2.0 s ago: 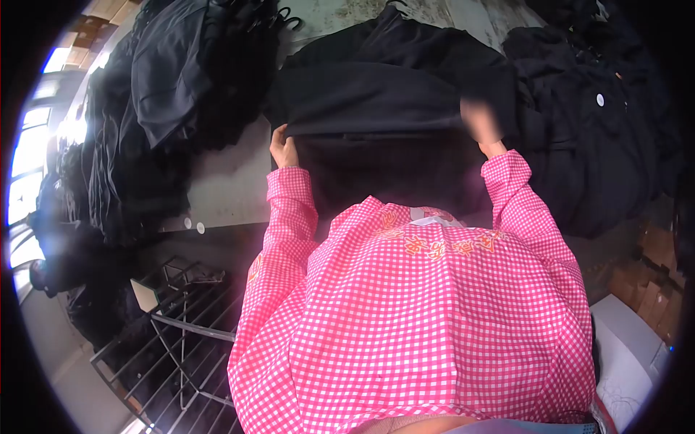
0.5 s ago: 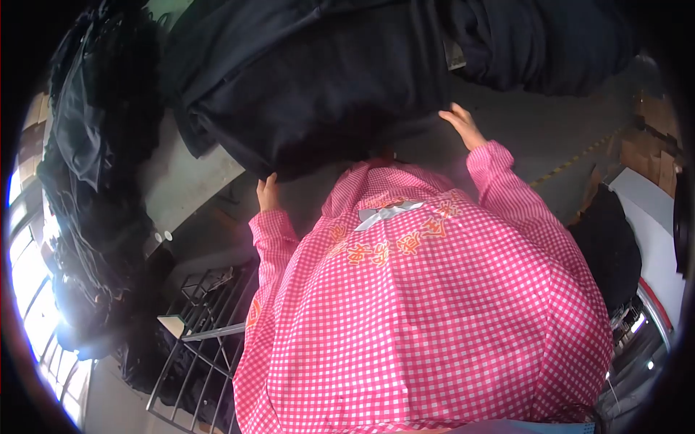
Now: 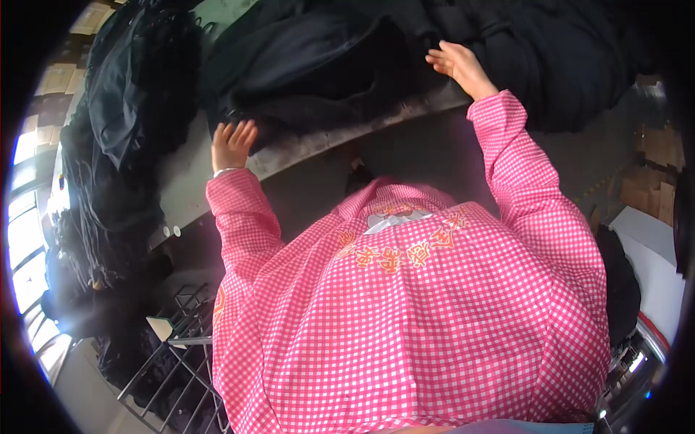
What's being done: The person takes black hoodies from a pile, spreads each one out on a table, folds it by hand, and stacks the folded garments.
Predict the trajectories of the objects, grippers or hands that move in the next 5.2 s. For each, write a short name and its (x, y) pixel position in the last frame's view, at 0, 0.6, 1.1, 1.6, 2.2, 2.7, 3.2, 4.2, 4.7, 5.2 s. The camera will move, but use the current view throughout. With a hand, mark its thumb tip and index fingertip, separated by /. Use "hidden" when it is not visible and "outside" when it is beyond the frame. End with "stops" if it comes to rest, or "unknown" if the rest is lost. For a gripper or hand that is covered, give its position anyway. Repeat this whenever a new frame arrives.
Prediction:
black zip hoodie on a hanger: (326, 65) (307, 67) (321, 62) (326, 55) (317, 57) (317, 45) (330, 79) (295, 23) (310, 51) (295, 46)
left hand: (222, 130)/(233, 127) (205, 84)/(204, 80) (252, 71)/(247, 70) (240, 81)/(240, 81) (251, 74)/(248, 70) (199, 122)/(196, 112) (242, 233)/(239, 218) (139, 32)/(141, 25) (202, 12)/(204, 8) (154, 54)/(158, 54)
right hand: (446, 48)/(441, 54) (366, 20)/(365, 11) (379, 22)/(377, 13) (411, 18)/(411, 17) (385, 29)/(386, 31) (457, 16)/(457, 11) (503, 94)/(502, 86) outside outside outside

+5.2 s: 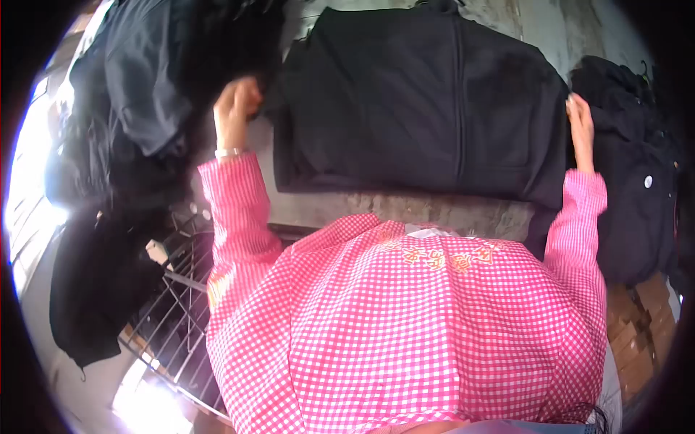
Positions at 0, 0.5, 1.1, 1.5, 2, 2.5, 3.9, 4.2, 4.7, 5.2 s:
black zip hoodie on a hanger: (418, 109) (433, 110) (428, 111) (434, 113) (428, 107) (428, 107) (428, 107) (428, 107) (428, 107) hidden
black zip hoodie on an orange-tagged hanger: (635, 201) (635, 201) (635, 201) (635, 201) (635, 201) (635, 218) (536, 382) (517, 390) (512, 365) (476, 377)
left hand: (253, 86)/(258, 83) (274, 191)/(271, 183) (258, 166)/(260, 160) (270, 168)/(267, 159) (398, 177)/(395, 160) (468, 246)/(470, 235) outside outside outside outside
right hand: (570, 103)/(570, 98) (574, 230)/(574, 220) (578, 204)/(573, 200) (579, 204)/(577, 203) (655, 182)/(651, 184) (657, 175)/(654, 183) outside outside outside outside

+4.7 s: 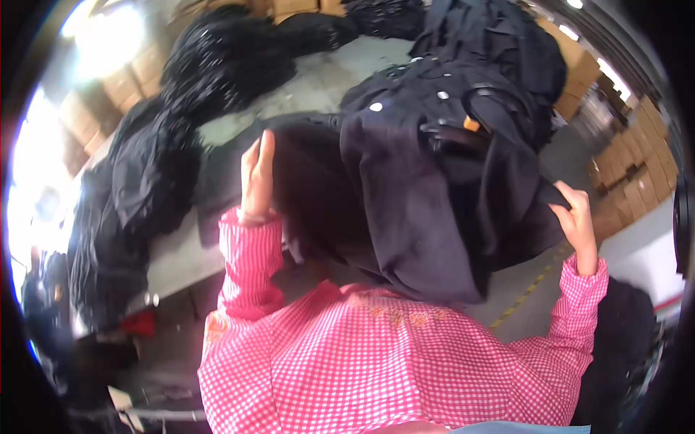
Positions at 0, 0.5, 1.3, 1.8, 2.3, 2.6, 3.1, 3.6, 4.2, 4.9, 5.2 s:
black zip hoodie on an orange-tagged hanger: (407, 206) (322, 193) (318, 201) (328, 223) (302, 193) (303, 201) (305, 209) (321, 198) (332, 219) (341, 228) (335, 223)
left hand: (272, 137)/(280, 157) (152, 186)/(162, 192) (192, 145)/(189, 146) (267, 116)/(264, 109) (249, 84)/(249, 89) (239, 84)/(240, 88) (229, 130)/(228, 133) (271, 139)/(265, 125) (306, 141)/(303, 129) (328, 146)/(326, 133) (332, 141)/(329, 129)
right hand: (557, 202)/(558, 180) (464, 137)/(457, 120) (327, 68)/(331, 70) (316, 98)/(317, 97) (284, 110)/(286, 99) (293, 110)/(291, 102) (296, 121)/(289, 117) (309, 136)/(305, 132) (431, 190)/(436, 191) (519, 152)/(518, 158) (512, 170)/(507, 171)

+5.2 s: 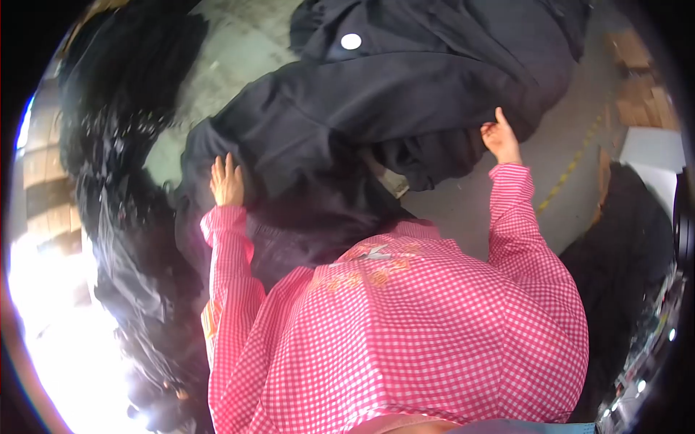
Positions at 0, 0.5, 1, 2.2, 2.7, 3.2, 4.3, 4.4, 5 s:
black zip hoodie on an orange-tagged hanger: (304, 174) (264, 195) (212, 254) (239, 204) (198, 268) (205, 264) (198, 268) (193, 284) (210, 257)
left hand: (238, 170)/(227, 155) (227, 185)/(212, 171) (193, 270)/(186, 256) (203, 247)/(210, 244) (200, 308)/(206, 302) (196, 324)/(200, 315) (216, 295)/(201, 287) (213, 296)/(197, 289) (207, 308)/(198, 298)
right hand: (500, 115)/(491, 117) (492, 14)/(503, 35) (211, 288)/(191, 272) (284, 107)/(295, 103) (192, 217)/(178, 210) (197, 279)/(185, 273) (152, 250)/(157, 242) (129, 267)/(131, 264) (231, 214)/(243, 202)

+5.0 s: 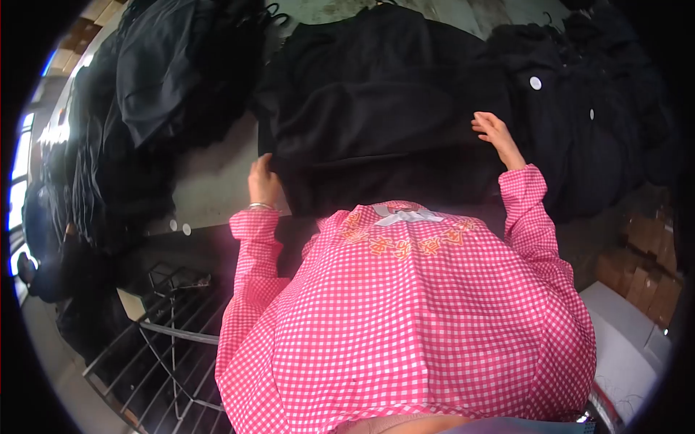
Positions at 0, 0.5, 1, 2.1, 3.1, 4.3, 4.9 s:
black zip hoodie on an orange-tagged hanger: (386, 119) (378, 120) (375, 125) (394, 135) (365, 114) (388, 120) (453, 150)
left hand: (270, 173)/(271, 153) (269, 97)/(277, 89) (257, 95)/(256, 90) (304, 156)/(294, 156) (316, 146)/(313, 147) (307, 101)/(290, 85) (307, 228)/(308, 230)
right hand: (477, 114)/(474, 115) (467, 110)/(464, 112) (466, 113)/(463, 114) (481, 109)/(476, 112) (280, 64)/(278, 66) (425, 104)/(426, 90) (506, 149)/(504, 151)

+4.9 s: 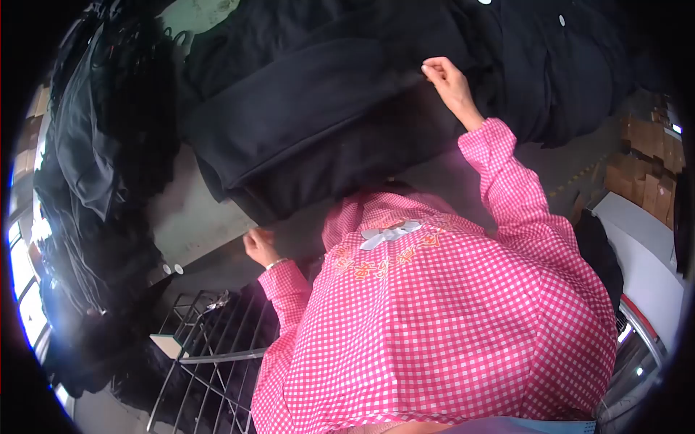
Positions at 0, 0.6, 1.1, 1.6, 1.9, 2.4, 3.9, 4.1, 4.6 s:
black zip hoodie on an orange-tagged hanger: (326, 103) (386, 118) (420, 158) (430, 131) (351, 93) (286, 68) (290, 29) (286, 6) (330, 38)
left hand: (231, 230)/(236, 230) (332, 216)/(329, 215) (329, 278)/(325, 272) (223, 224)/(228, 211) (197, 168)/(199, 161) (202, 97)/(195, 93) (163, 52)/(162, 51) (166, 58)/(161, 53) (207, 130)/(191, 123)
right hand: (396, 74)/(397, 77) (474, 156)/(468, 155) (524, 194)/(516, 183) (550, 86)/(539, 80) (496, 39)/(495, 29) (397, 7)/(401, 3) outside outside (469, 16)/(473, 8)

